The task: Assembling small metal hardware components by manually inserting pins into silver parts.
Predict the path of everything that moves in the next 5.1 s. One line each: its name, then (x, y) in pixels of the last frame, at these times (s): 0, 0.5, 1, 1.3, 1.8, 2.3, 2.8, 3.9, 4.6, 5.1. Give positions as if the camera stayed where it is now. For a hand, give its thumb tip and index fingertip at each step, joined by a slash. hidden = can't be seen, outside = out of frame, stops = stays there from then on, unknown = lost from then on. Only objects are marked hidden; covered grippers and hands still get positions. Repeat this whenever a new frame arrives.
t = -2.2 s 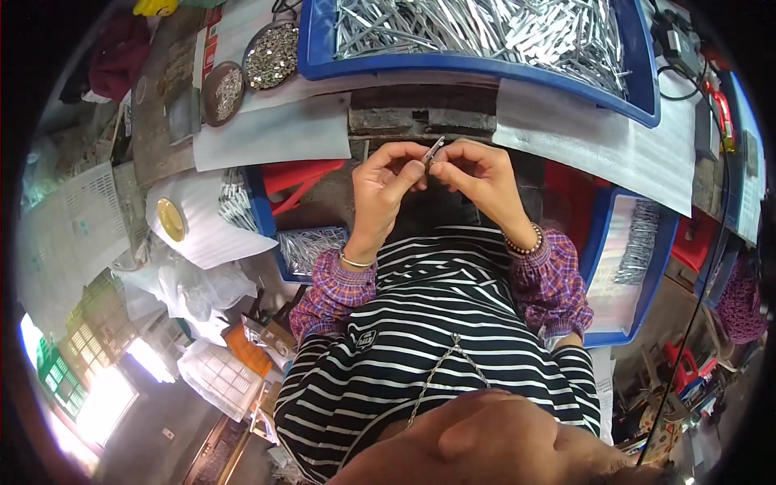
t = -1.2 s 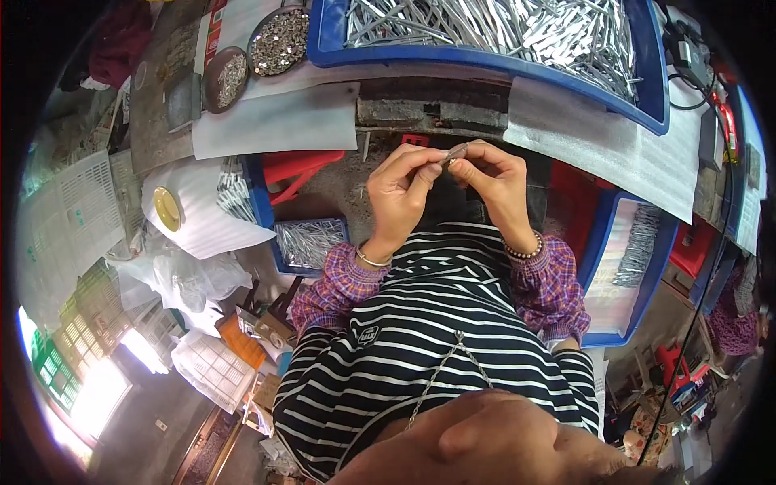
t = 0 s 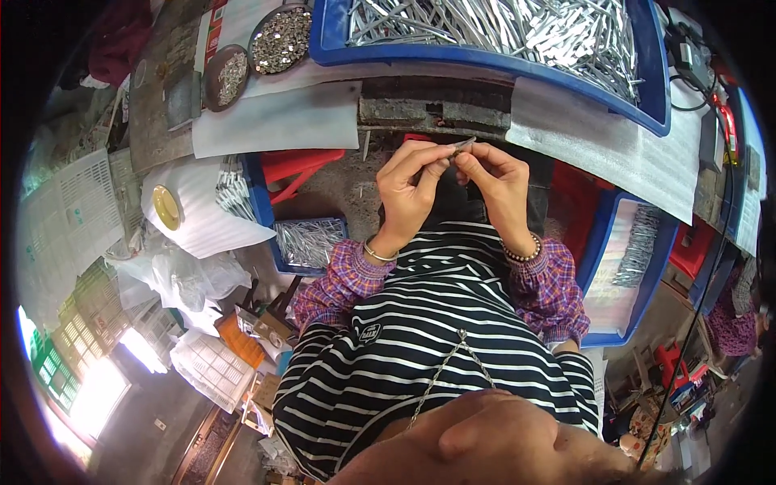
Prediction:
right hand: (461, 156)/(456, 151) (465, 158)/(457, 153) (461, 160)/(460, 156) (458, 160)/(460, 155) (460, 157)/(456, 156) (461, 157)/(458, 153) (465, 155)/(457, 154) (473, 154)/(473, 148) (472, 158)/(475, 148) (499, 151)/(496, 139)

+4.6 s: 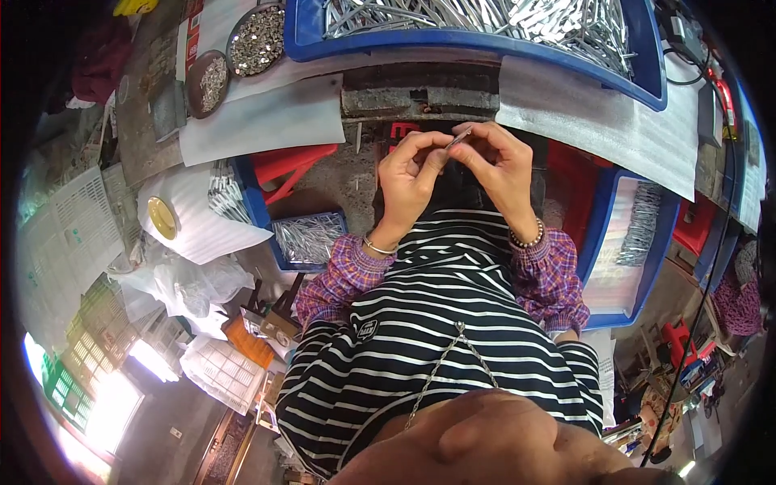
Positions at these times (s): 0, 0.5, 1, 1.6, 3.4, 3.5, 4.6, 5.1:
slim silver metal clip: (456, 141) (451, 137) (433, 139) (321, 97) (446, 141) (446, 141) (438, 146) (391, 142)
left hand: (445, 150)/(446, 140) (441, 151)/(445, 140) (416, 149)/(419, 139) (306, 102)/(308, 97) (430, 146)/(436, 139) (430, 147)/(436, 139) (420, 155)/(423, 146) (342, 129)/(361, 131)
right hand: (462, 143)/(464, 133) (489, 134)/(485, 122) (473, 139)/(465, 139) (460, 144)/(452, 145) (447, 153)/(443, 145) (446, 154)/(443, 146) (461, 147)/(454, 138) (455, 157)/(448, 152)

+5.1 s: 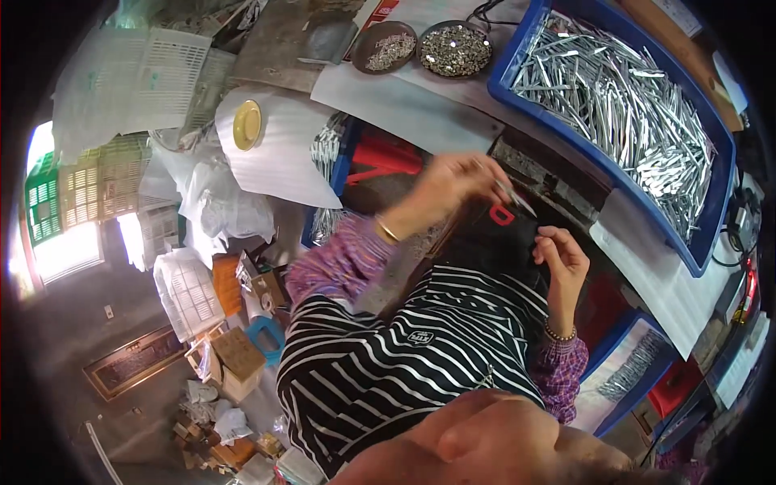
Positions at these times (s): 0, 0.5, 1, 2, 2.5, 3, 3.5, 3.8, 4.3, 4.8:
slim silver metal clip: (518, 200) (537, 209) (556, 218) (575, 250) (576, 251) (572, 250) (573, 249) (564, 255) (610, 394) (595, 395)
left hand: (491, 166)/(500, 177) (327, 32)/(334, 31) (546, 175)/(553, 187) (555, 246)/(568, 243) (556, 258)/(568, 254) (556, 256)/(564, 251) (557, 258)/(567, 255) (555, 255)/(564, 251) (552, 257)/(560, 253) (545, 257)/(553, 254)
right hand: (546, 239)/(542, 232) (532, 236)/(525, 231) (554, 244)/(555, 223) (571, 257)/(570, 249) (573, 256)/(570, 254) (573, 253)/(568, 251) (578, 251)/(571, 251) (577, 257)/(564, 252) (617, 396)/(617, 386) (595, 393)/(602, 397)

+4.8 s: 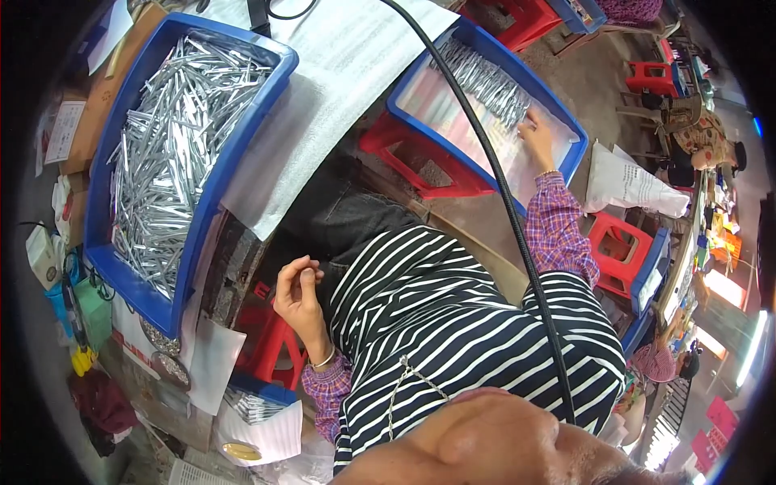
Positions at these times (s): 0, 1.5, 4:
right hand: (517, 125)/(524, 112) (519, 112)/(519, 101) (228, 293)/(227, 289)

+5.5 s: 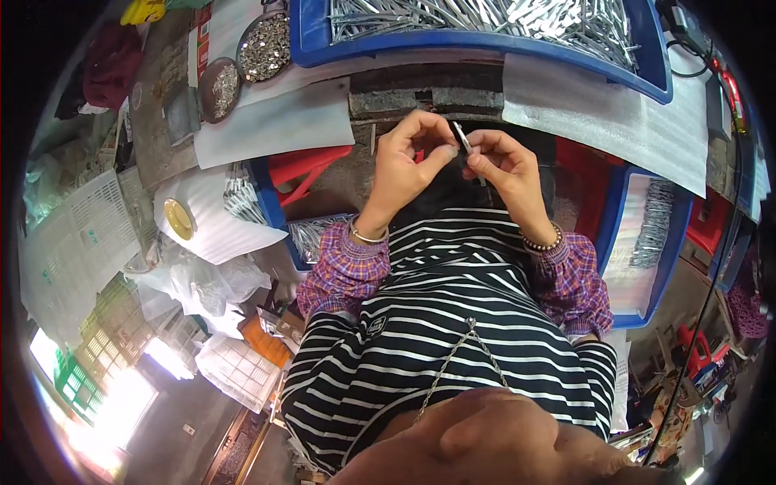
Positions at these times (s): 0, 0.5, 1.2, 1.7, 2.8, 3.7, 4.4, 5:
slim silver metal clip: (467, 147) (462, 150) (461, 151) (461, 150) (460, 152) (461, 158) (461, 154) (330, 134)
left hand: (451, 151)/(447, 134) (453, 151)/(443, 137) (453, 155)/(443, 140) (454, 156)/(444, 142) (450, 154)/(438, 140) (454, 160)/(455, 148) (455, 155)/(457, 143) (331, 139)/(329, 129)
right hand: (471, 157)/(465, 141) (468, 163)/(465, 150) (466, 165)/(465, 150) (465, 164)/(465, 150) (464, 165)/(466, 151) (470, 163)/(465, 157) (469, 162)/(463, 160) (401, 139)/(388, 127)

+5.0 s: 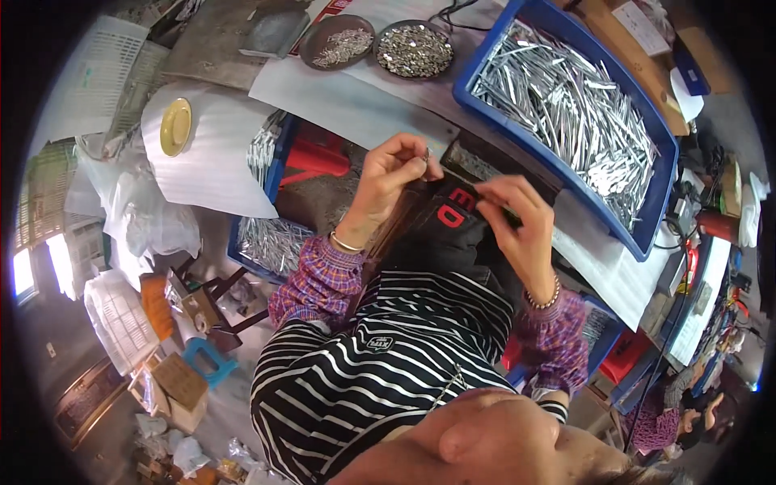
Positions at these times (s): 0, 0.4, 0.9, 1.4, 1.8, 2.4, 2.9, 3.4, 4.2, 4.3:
slim silver metal clip: (427, 160) (421, 162) (423, 168) (438, 168) (437, 171) (435, 172) (430, 176) (487, 202) (510, 220) (510, 220)
left hand: (426, 164)/(428, 156) (410, 163)/(415, 158) (416, 168)/(420, 165) (430, 170)/(436, 166) (429, 173)/(435, 170) (427, 174)/(432, 171) (422, 177)/(426, 172) (476, 202)/(481, 195) (497, 223)/(507, 216) (495, 223)/(507, 215)
right hand: (485, 203)/(485, 189) (436, 58)/(436, 48) (429, 45)/(428, 41) (439, 42)/(437, 36) (472, 69)/(471, 60) (479, 76)/(479, 55) (454, 58)/(462, 56) (520, 230)/(524, 221) (517, 228)/(517, 215) (516, 227)/(516, 215)

